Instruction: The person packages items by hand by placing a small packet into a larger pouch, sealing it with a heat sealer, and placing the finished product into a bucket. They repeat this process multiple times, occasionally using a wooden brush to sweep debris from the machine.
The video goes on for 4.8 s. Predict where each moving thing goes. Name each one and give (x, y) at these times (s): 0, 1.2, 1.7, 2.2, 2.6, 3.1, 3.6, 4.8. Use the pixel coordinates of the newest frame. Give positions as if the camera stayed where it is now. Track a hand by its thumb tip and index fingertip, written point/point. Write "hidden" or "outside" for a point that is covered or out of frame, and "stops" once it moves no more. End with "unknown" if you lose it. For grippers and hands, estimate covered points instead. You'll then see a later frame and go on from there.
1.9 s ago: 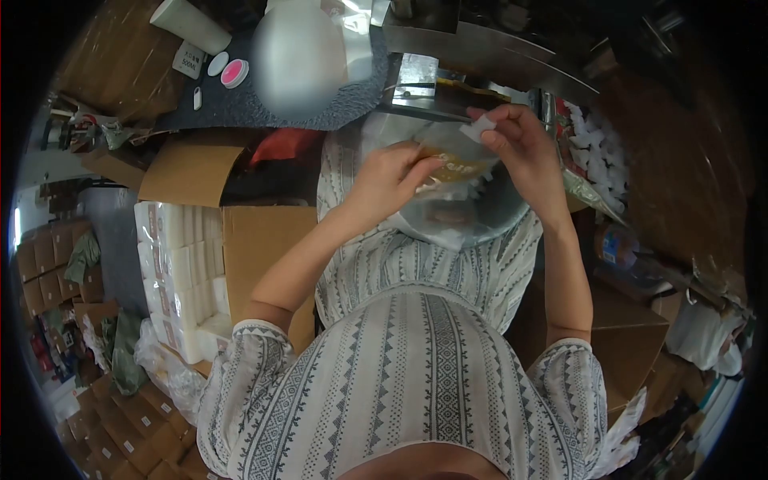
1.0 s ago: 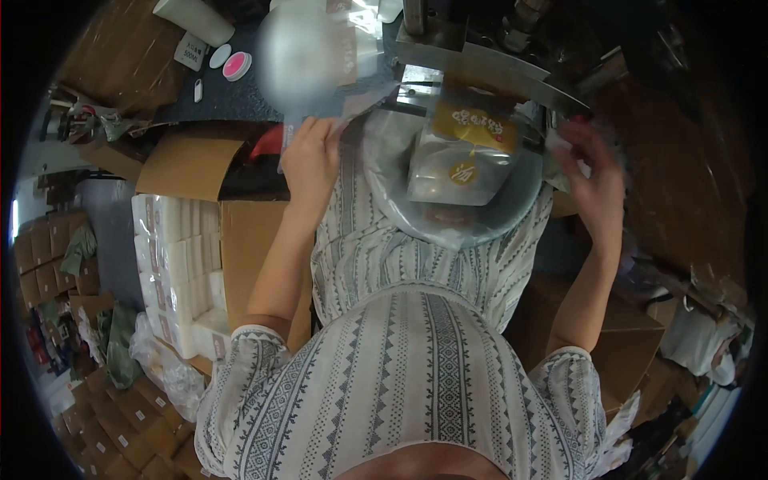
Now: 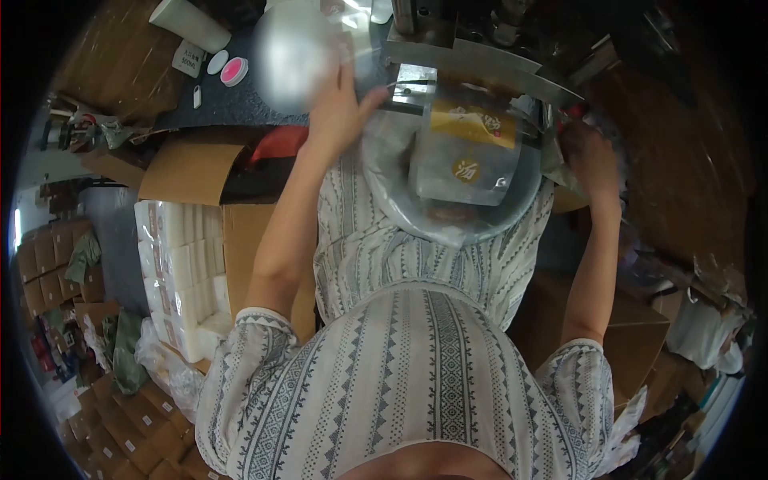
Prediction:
clear pouch with yellow label: (329, 48) (451, 171) (451, 171) (451, 171) hidden hidden hidden hidden
clear pouch with yellow label: hidden (328, 46) (365, 127) (412, 144) (448, 181) (459, 151) (459, 151) hidden
clear pouch with yellow label: hidden hidden hidden hidden (326, 46) (326, 45) (368, 123) (461, 142)
clear pouch with yellow label: hidden hidden hidden hidden hidden hidden (329, 44) (336, 91)
white plastic spout: hidden hidden (442, 124) (463, 146) (487, 122) hidden hidden hidden
left hand: (370, 87)/(349, 62) (367, 87)/(344, 63) (360, 146)/(359, 139) (405, 163)/(404, 158) (451, 161)/(449, 153) (392, 65)/(367, 46) (376, 139)/(372, 136) (344, 129)/(341, 116)
right hand: (570, 138)/(567, 125) (575, 147)/(573, 130) (454, 138)/(463, 124) (478, 156)/(487, 143) (500, 128)/(507, 117) (582, 135)/(580, 127) (483, 134)/(478, 116) (562, 136)/(568, 122)

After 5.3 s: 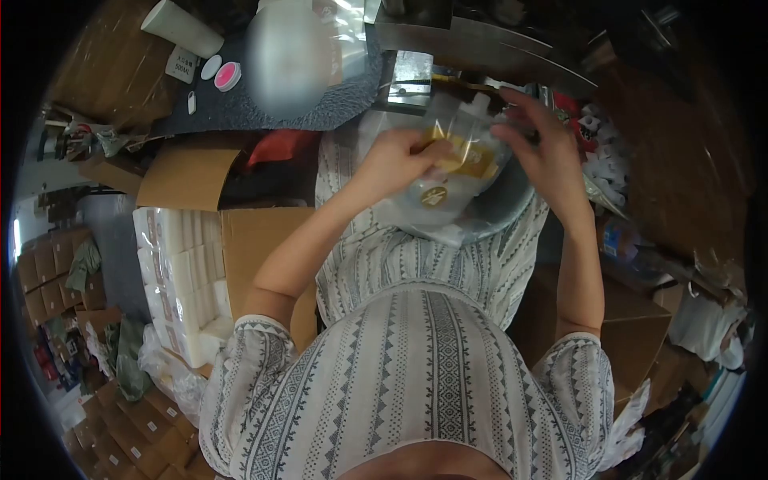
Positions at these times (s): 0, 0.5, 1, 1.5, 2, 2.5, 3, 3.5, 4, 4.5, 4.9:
clear pouch with yellow label: (444, 170) (457, 152) (457, 152) hidden hidden hidden hidden hidden hidden hidden hidden
clear pouch with yellow label: (319, 42) (320, 49) (376, 141) (456, 156) (459, 144) (459, 144) hidden hidden hidden hidden hidden
clear pouch with yellow label: hidden hidden (318, 44) (318, 44) (324, 87) (411, 139) (457, 150) (461, 148) hidden hidden hidden
clear pouch with yellow label: hidden hidden hidden hidden hidden (319, 41) (319, 41) (325, 89) (449, 171) (459, 149) (459, 149)
clear pouch with yellow label: hidden hidden hidden hidden hidden hidden hidden hidden (314, 36) (317, 39) (317, 77)
white plastic spout: hidden hidden hidden hidden hidden hidden hidden (542, 122) (479, 99) (486, 121) (491, 138)
left hand: (449, 145)/(444, 147) (359, 83)/(329, 55) (384, 160)/(389, 153) (451, 107)/(446, 121) (342, 126)/(333, 112) (397, 151)/(397, 146) (461, 101)/(464, 118) (333, 127)/(323, 120) (451, 151)/(449, 154) (357, 74)/(323, 53) (335, 129)/(330, 92)
right hand: (500, 125)/(503, 99) (571, 139)/(569, 124) (442, 158)/(431, 130) (572, 121)/(581, 102) (578, 141)/(589, 128) (478, 152)/(483, 124) (575, 132)/(580, 117) (542, 138)/(541, 117) (510, 123)/(511, 96) (576, 143)/(577, 126) (580, 138)/(583, 118)

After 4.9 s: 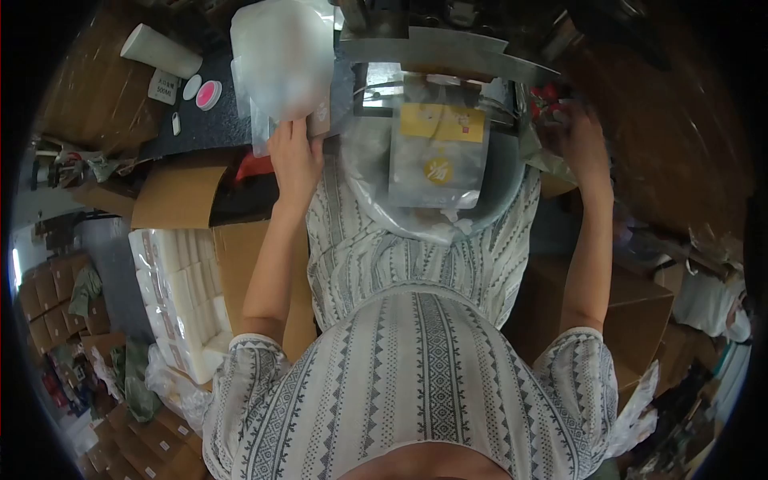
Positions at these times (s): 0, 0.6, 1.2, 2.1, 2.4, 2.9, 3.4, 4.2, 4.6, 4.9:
clear pouch with yellow label: (290, 90) (335, 121) (433, 165) (426, 160) (426, 160) hidden hidden hidden hidden hidden
clear pouch with yellow label: hidden hidden (287, 45) (338, 132) (404, 149) (433, 168) (431, 160) (431, 160) (431, 160) hidden
clear pouch with yellow label: hidden hidden hidden hidden hidden hidden hidden (282, 74) (315, 137) (360, 140)
white plastic spout: (466, 133) (475, 160) hidden hidden hidden hidden hidden hidden hidden hidden
white plastic spout: hidden (515, 115) (451, 86) (440, 86) hidden hidden hidden hidden hidden hidden
white plastic spout: hidden hidden hidden (416, 126) (456, 131) (456, 102) hidden hidden hidden hidden
white plastic spout: hidden hidden hidden hidden hidden hidden hidden hidden (492, 124) (428, 134)
left hand: (315, 139)/(306, 103) (324, 146)/(327, 136) (435, 139)/(432, 147) (331, 154)/(329, 149) (413, 164)/(406, 159) (431, 149)/(429, 155) (341, 56)/(344, 70) (335, 121)/(316, 96) (320, 148)/(321, 142) (366, 162)/(368, 155)
right hand: (562, 124)/(563, 104) (522, 126)/(521, 108) (510, 123)/(512, 101) (421, 140)/(419, 113) (458, 146)/(456, 124) (483, 119)/(484, 94) (590, 162)/(595, 148) (570, 129)/(571, 122) (498, 138)/(498, 114) (435, 143)/(432, 120)

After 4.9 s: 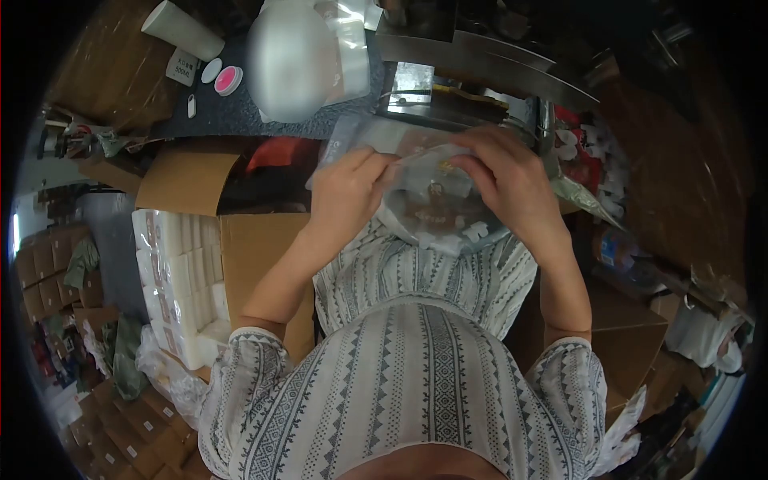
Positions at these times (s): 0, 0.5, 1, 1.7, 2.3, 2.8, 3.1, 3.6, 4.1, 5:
clear pouch with yellow label: (390, 150) (435, 164) (456, 165) (452, 164) hidden hidden hidden hidden hidden hidden
clear pouch with yellow label: (318, 58) (318, 58) (318, 58) (317, 82) (395, 160) (453, 169) (457, 164) hidden hidden hidden
clear pouch with yellow label: hidden hidden hidden hidden (311, 87) (311, 87) (310, 106) (418, 167) (442, 184) (458, 170)
clear pouch with yellow label: hidden hidden hidden hidden hidden hidden hidden (311, 54) (311, 54) (322, 101)
white plastic spout: (455, 150) (488, 152) hidden hidden hidden hidden hidden hidden hidden hidden
white plastic spout: hidden hidden hidden (492, 136) (450, 159) hidden hidden hidden hidden hidden
white plastic spout: hidden hidden hidden hidden hidden hidden hidden (461, 153) (488, 148) hidden
left hand: (388, 169)/(390, 163) (435, 179)/(432, 175) (460, 125)/(457, 137) (319, 123)/(310, 120) (393, 173)/(394, 166) (451, 127)/(449, 134) (332, 129)/(324, 118) (415, 178)/(411, 175) (442, 180)/(438, 176) (339, 147)/(331, 131)
right hand: (460, 159)/(461, 136) (489, 163)/(486, 140) (573, 145)/(575, 131) (485, 146)/(488, 120) (453, 168)/(449, 142) (569, 166)/(572, 154) (552, 152)/(550, 132) (463, 165)/(459, 144) (490, 161)/(486, 139) (557, 153)/(557, 136)

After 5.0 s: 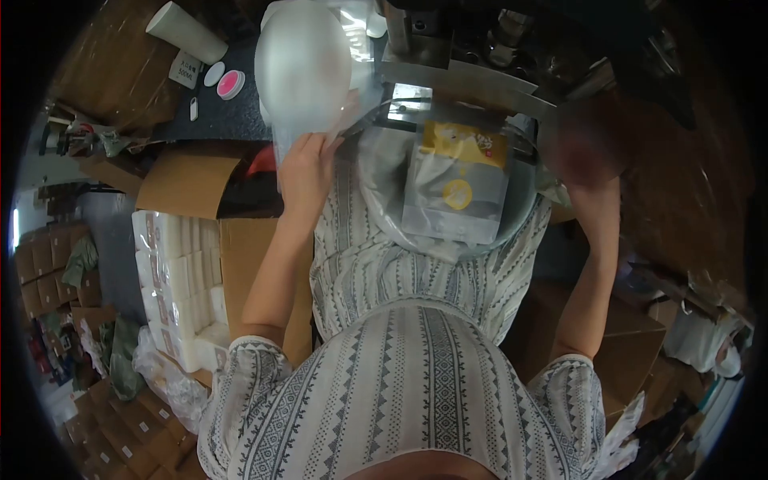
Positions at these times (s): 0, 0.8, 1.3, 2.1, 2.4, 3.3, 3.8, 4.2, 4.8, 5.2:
clear pouch with yellow label: (324, 108) (406, 164) (451, 178) hidden hidden hidden hidden hidden hidden hidden
clear pouch with yellow label: hidden (314, 81) (314, 81) (425, 193) (429, 174) (457, 162) hidden hidden hidden hidden
clear pouch with yellow label: hidden hidden hidden (321, 68) (321, 68) (319, 102) (428, 187) (451, 177) (451, 177) hidden
clear pouch with yellow label: hidden hidden hidden hidden hidden hidden (320, 64) (320, 64) (349, 132) (429, 172)
white plastic spout: hidden hidden hidden (466, 151) (482, 169) hidden hidden hidden hidden hidden
white plastic spout: hidden hidden hidden hidden hidden hidden hidden hidden (501, 141) (469, 148)
left hand: (339, 153)/(332, 138) (402, 174)/(400, 171) (434, 120)/(430, 127) (426, 189)/(421, 184) (431, 176)/(423, 174) (340, 143)/(331, 126) (419, 185)/(415, 179) (441, 129)/(437, 138) (342, 150)/(340, 146) (417, 185)/(412, 183)
right hand: (555, 161)/(555, 144) (467, 163)/(453, 145) (578, 163)/(580, 148) (474, 164)/(469, 143) (493, 171)/(485, 150) (572, 161)/(575, 147) (466, 165)/(462, 137) (580, 150)/(582, 135) (502, 159)/(505, 129) (475, 161)/(471, 141)

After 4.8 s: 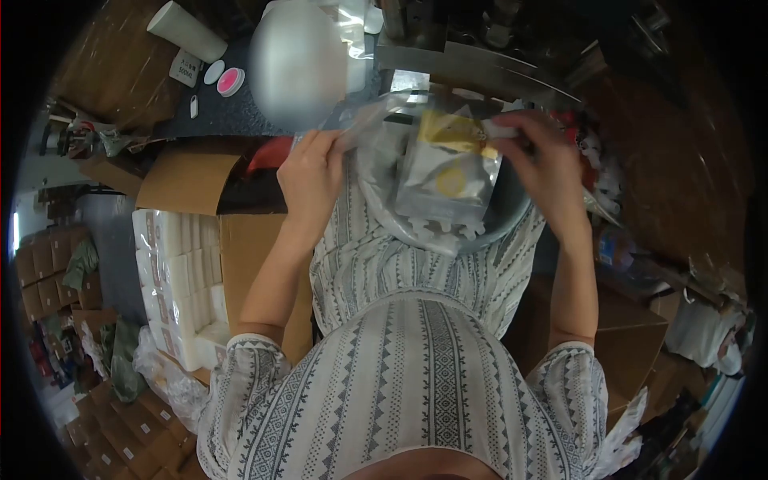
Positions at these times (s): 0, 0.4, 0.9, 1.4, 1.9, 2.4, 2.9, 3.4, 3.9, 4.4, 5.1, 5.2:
clear pouch with yellow label: (348, 122) (427, 161) (453, 161) (453, 161) hidden hidden hidden hidden hidden hidden hidden hidden
clear pouch with yellow label: hidden (313, 52) (313, 52) (327, 101) (431, 173) (442, 173) (442, 173) (442, 173) hidden hidden hidden hidden
clear pouch with yellow label: hidden hidden hidden hidden (314, 51) (314, 51) (333, 115) (330, 103) (432, 187) (450, 159) stops
clear pouch with yellow label: hidden hidden hidden hidden hidden hidden hidden hidden (316, 72) (316, 72) (374, 123) (390, 130)
white plastic spout: (498, 128) (467, 137) hidden hidden hidden hidden hidden hidden hidden hidden hidden hidden
white plastic spout: hidden hidden hidden (583, 145) (467, 135) hidden hidden hidden hidden hidden hidden hidden
white plastic spout: hidden hidden hidden hidden hidden hidden (447, 128) (460, 132) (464, 124) (460, 122) (453, 120) (453, 120)
left hand: (341, 141)/(339, 138) (416, 175)/(411, 174) (378, 86)/(365, 77) (329, 134)/(328, 120) (413, 176)/(408, 172) (388, 83)/(367, 74) (332, 145)/(328, 143) (338, 146)/(334, 131) (431, 175)/(423, 179) (391, 99)/(387, 97) (352, 148)/(355, 140) (359, 153)/(362, 144)
right hand: (500, 147)/(502, 117) (473, 150)/(468, 130) (576, 142)/(577, 133) (574, 150)/(584, 153) (470, 147)/(478, 130) (578, 151)/(583, 149) (453, 141)/(455, 115) (460, 147)/(460, 124) (482, 146)/(484, 122) (600, 188)/(611, 194) (490, 147)/(489, 120) (479, 142)/(477, 117)

